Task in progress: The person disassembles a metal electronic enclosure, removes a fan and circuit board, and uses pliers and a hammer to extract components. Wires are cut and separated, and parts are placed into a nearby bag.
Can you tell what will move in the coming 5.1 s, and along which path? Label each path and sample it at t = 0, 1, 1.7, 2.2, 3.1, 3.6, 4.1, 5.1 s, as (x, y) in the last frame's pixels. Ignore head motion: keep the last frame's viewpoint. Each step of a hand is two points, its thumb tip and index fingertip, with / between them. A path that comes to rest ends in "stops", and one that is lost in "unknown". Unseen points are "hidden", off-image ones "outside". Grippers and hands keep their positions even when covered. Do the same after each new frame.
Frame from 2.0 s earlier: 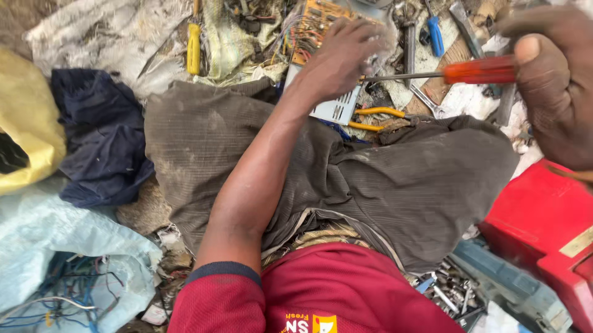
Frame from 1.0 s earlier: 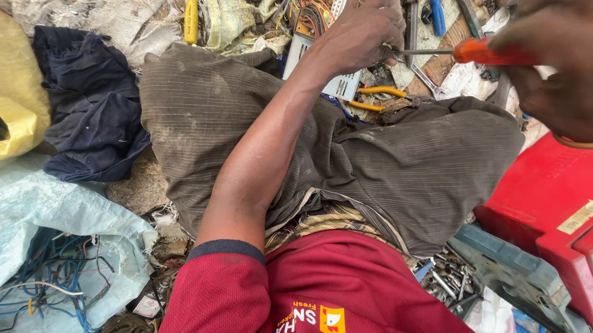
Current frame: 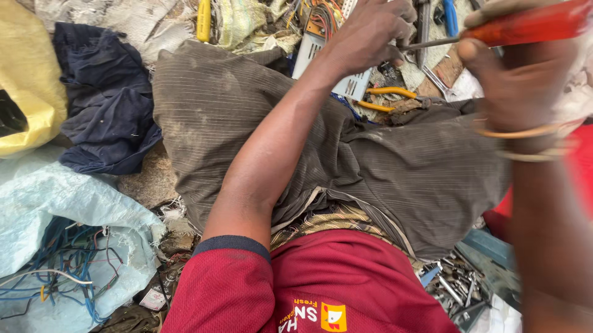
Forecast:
red-handled screwdriver: (473, 36) (484, 47) (474, 38) (467, 32) (449, 72) (502, 76) (497, 72) (479, 60)
metal power supply enclosure with fan: (343, 48) (341, 50) (337, 50) (338, 50) (346, 30) (336, 27) (358, 16) (348, 30)
brown circuit board with heat sinks: (341, 13) (336, 15) (335, 18) (335, 19) (353, 9) (345, 4) (356, 13) (347, 18)
left hand: (405, 65)/(404, 47) (383, 43)/(379, 46) (379, 42)/(377, 47) (380, 44)/(378, 47) (41, 28)/outside (387, 31)/outside (364, 50)/(382, 9) (349, 52)/(378, 58)
right hand: (461, 49)/(491, 23) (435, 46)/(459, 31) (427, 42)/(439, 35) (424, 47)/(440, 33) (476, 70)/(467, 67) (495, 71)/(496, 66) (508, 68)/(499, 62) (477, 60)/(584, 49)

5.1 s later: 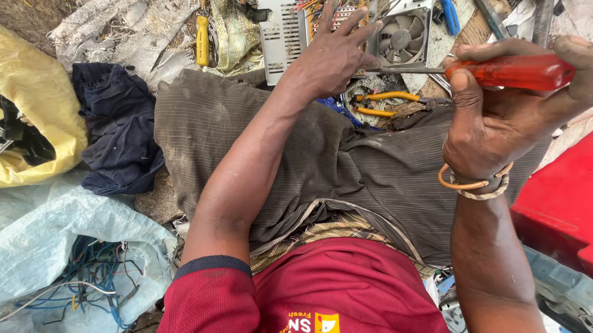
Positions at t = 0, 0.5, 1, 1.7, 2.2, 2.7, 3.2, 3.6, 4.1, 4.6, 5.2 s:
red-handled screwdriver: (454, 71) (448, 71) (454, 79) (466, 104) (455, 84) (454, 70) (427, 71) (433, 72) (419, 57) (422, 53) (432, 51)
metal power supply enclosure with fan: (343, 39) (345, 38) (347, 34) (351, 28) (347, 31) (345, 35) (344, 34) (343, 32) (342, 38) (342, 31) (342, 31)
left hand: (344, 62)/(374, 65) (343, 68)/(375, 66) (356, 63)/(374, 63) (350, 38)/(367, 18) (406, 71)/(416, 74) (396, 77)/(395, 73) (386, 79)/(387, 66) (389, 76)/(385, 63) (384, 72)/(381, 56) (374, 75)/(375, 55) (355, 56)/(358, 61)
right hand: (456, 69)/(553, 59) (452, 69)/(542, 58) (494, 82)/(529, 73) (470, 118)/(477, 102) (469, 96)/(480, 52) (459, 106)/(443, 87) (457, 96)/(458, 64) (399, 69)/(426, 46) (389, 62)/(394, 55) (384, 64)/(392, 54) (390, 62)/(399, 51)

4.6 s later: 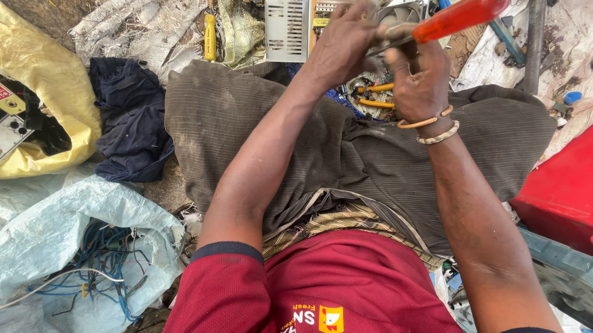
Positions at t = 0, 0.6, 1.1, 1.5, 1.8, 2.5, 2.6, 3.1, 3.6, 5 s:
red-handled screwdriver: (419, 33) (427, 32) (505, 42) (551, 16) (487, 18) (464, 60) stops
brown circuit board with heat sinks: (335, 19) (336, 22) (339, 21) (338, 21) (338, 24) (339, 17) (339, 18) (326, 2) outside outside
left hand: (375, 67)/(375, 48) (356, 51)/(359, 56) (361, 53)/(358, 58) (368, 56)/(356, 55) outside (342, 64)/(326, 30) (341, 62)/(336, 28) (320, 32)/(310, 10) (319, 23)/outside (316, 43)/(302, 16)
right hand: (383, 49)/(390, 39) (388, 48)/(397, 36) (462, 40)/(467, 34) (531, 31)/(530, 21) (498, 53)/(489, 49) (405, 27)/(404, 29) (404, 31)/(402, 33) (397, 40)/(409, 24) (455, 52)/(458, 54) (509, 145)/(516, 154)

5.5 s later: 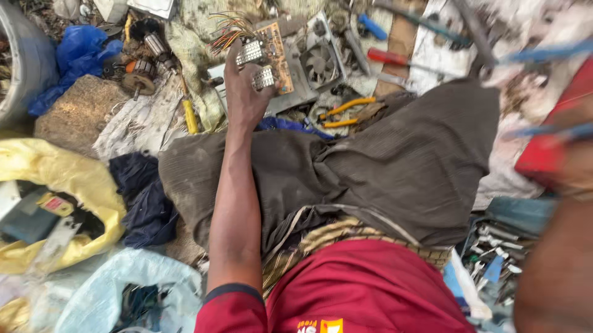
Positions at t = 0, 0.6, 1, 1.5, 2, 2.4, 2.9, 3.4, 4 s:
brown circuit board with heat sinks: (262, 61) (267, 55) (271, 56) (274, 57) (274, 58) (272, 60) (270, 61) (255, 60) (247, 66)
blue-handled metal snips: (551, 93) (311, 102) (300, 86) (293, 83) (296, 87) (283, 86) (281, 78) (284, 82) (253, 96)
left hand: (279, 84)/(267, 73) (284, 77)/(271, 64) (282, 82)/(271, 65) (287, 82)/(276, 66) (284, 83)/(275, 66) (283, 85)/(271, 68) (275, 91)/(268, 75) (269, 79)/(259, 68) (264, 85)/(250, 72)
right hand: (538, 119)/(558, 66) (338, 115)/(323, 102) (328, 99)/(322, 90) (322, 96)/(324, 93) (317, 101)/(320, 93) (317, 92)/(315, 91) (322, 78)/(316, 80) (321, 90)/(316, 84) (301, 97)/(287, 100)

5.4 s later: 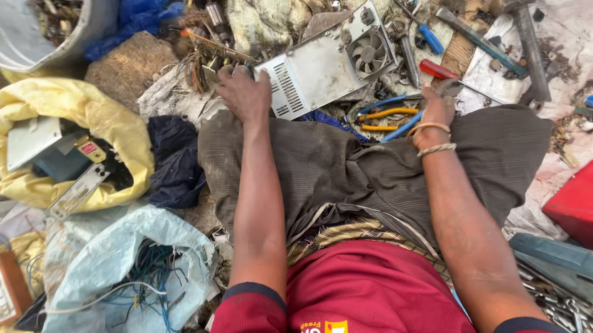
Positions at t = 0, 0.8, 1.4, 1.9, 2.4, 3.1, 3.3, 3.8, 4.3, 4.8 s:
metal power supply enclosure with fan: (324, 67) (380, 57) hidden hidden hidden hidden hidden hidden hidden hidden
brown circuit board with heat sinks: (215, 57) (214, 44) (221, 41) (218, 42) (229, 38) (339, 73) (339, 75) (337, 77) (340, 75) (342, 79)
blue-handled metal snips: (412, 106) (409, 107) (409, 107) (409, 107) (409, 107) (409, 107) (409, 107) (409, 107) (405, 103) (456, 63)
left hand: (264, 70)/(250, 74) (267, 61)/(255, 58) (233, 56)/(223, 54) (264, 54)/(214, 41) (264, 54)/(210, 36) (316, 50)/(292, 25) (328, 73)/(298, 43) (313, 72)/(297, 55) (313, 41)/(295, 32) (355, 42)/(340, 22)
right hand: (425, 84)/(436, 88) (446, 91)/(445, 91) unknown

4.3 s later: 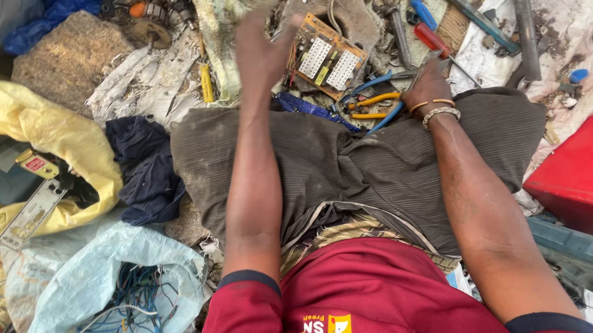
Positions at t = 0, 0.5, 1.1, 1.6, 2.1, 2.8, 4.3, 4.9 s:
brown circuit board with heat sinks: (327, 59) (328, 61) (324, 66) (325, 71) (325, 71) (329, 42) (321, 31) (328, 33)
blue-handled metal snips: (397, 88) (464, 53) (496, 30) (400, 46) (386, 59) (411, 24) (444, 46) (393, 96)
short pale wire piece: (333, 15) (337, 9) (343, 3) (346, 8) (254, 99) (83, 266) hidden hidden
left hand: (296, 20)/(274, 9) (341, 18)/outside (340, 13)/(328, 10) (346, 17)/(335, 16) (343, 8)/(335, 9) (81, 279)/(73, 278) (299, 60)/(290, 48) (302, 60)/(290, 45)
right hand: (400, 95)/(430, 68) (459, 75)/(482, 41) (449, 58)/outside (401, 68)/(393, 34) (388, 81)/(384, 48) (405, 56)/(419, 26) (435, 54)/(421, 32) (387, 113)/(379, 90)

